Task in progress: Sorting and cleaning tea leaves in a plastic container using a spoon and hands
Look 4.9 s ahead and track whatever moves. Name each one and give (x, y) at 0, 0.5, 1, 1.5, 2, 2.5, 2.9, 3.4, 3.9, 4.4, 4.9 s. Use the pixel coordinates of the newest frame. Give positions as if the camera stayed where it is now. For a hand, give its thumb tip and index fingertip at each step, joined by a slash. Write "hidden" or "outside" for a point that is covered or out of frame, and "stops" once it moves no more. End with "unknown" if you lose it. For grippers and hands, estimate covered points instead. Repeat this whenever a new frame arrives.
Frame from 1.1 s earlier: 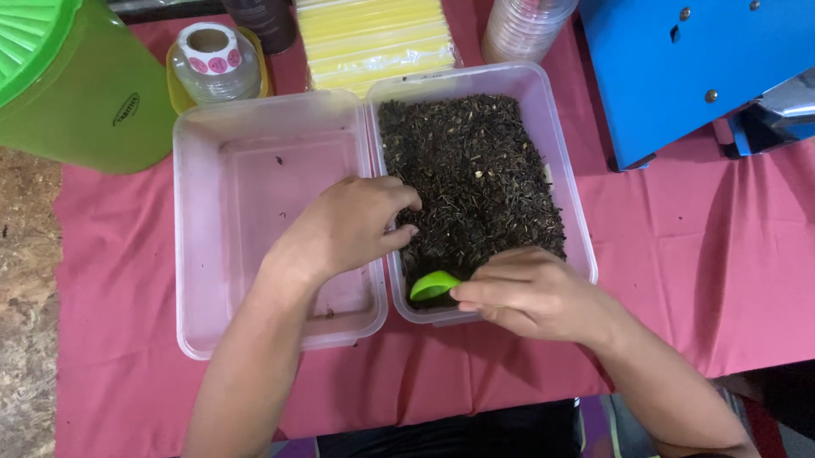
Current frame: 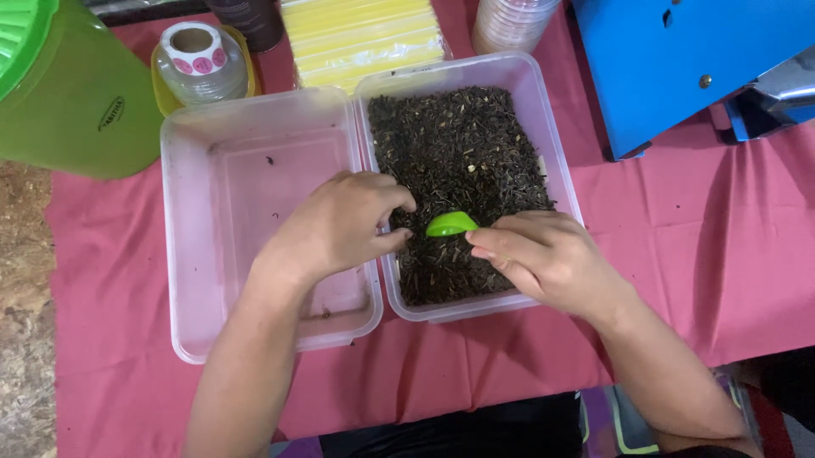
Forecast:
green plastic spoon: (460, 224) (447, 264) (465, 235) (426, 248) (435, 262) (450, 265) (453, 263) (466, 227) (431, 263) (446, 259) (434, 262)
left hand: (408, 232)/(401, 220) (406, 221)/(399, 219) (403, 218)/(402, 211) (394, 197)/(403, 203) (390, 201)/(403, 203) (399, 208)/(403, 204) (400, 206)/(400, 208) (399, 206)/(401, 206) (400, 207)/(400, 207) (400, 208)/(400, 207) (399, 208)/(401, 201)
right hand: (485, 249)/(464, 239) (467, 269)/(443, 252) (487, 249)/(468, 234) (450, 274)/(428, 262) (459, 264)/(441, 259) (466, 253)/(460, 272) (465, 238)/(462, 263) (500, 218)/(476, 214) (460, 268)/(433, 262) (478, 268)/(455, 265) (470, 279)/(441, 269)

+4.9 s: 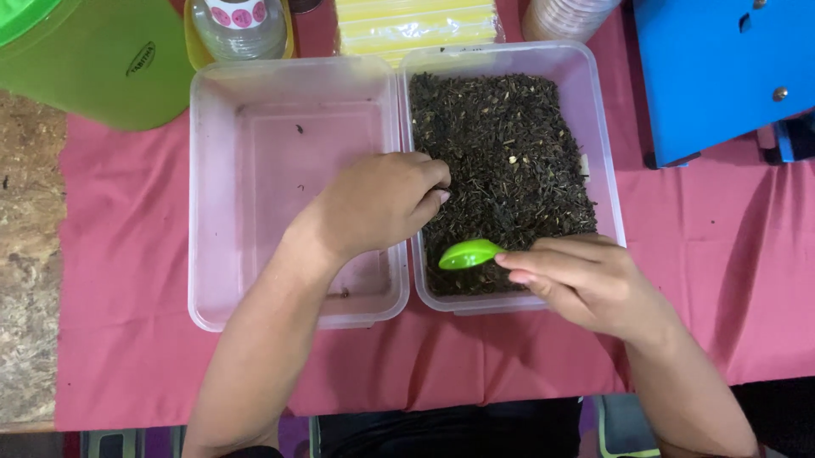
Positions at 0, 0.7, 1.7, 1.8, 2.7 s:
green plastic spoon: (480, 252) (483, 241) (479, 263) (477, 258) (510, 223)
right hand: (518, 274)/(488, 260) (509, 264)/(492, 253) (500, 258)/(490, 264) (500, 248)/(491, 263) (548, 194)/(530, 210)

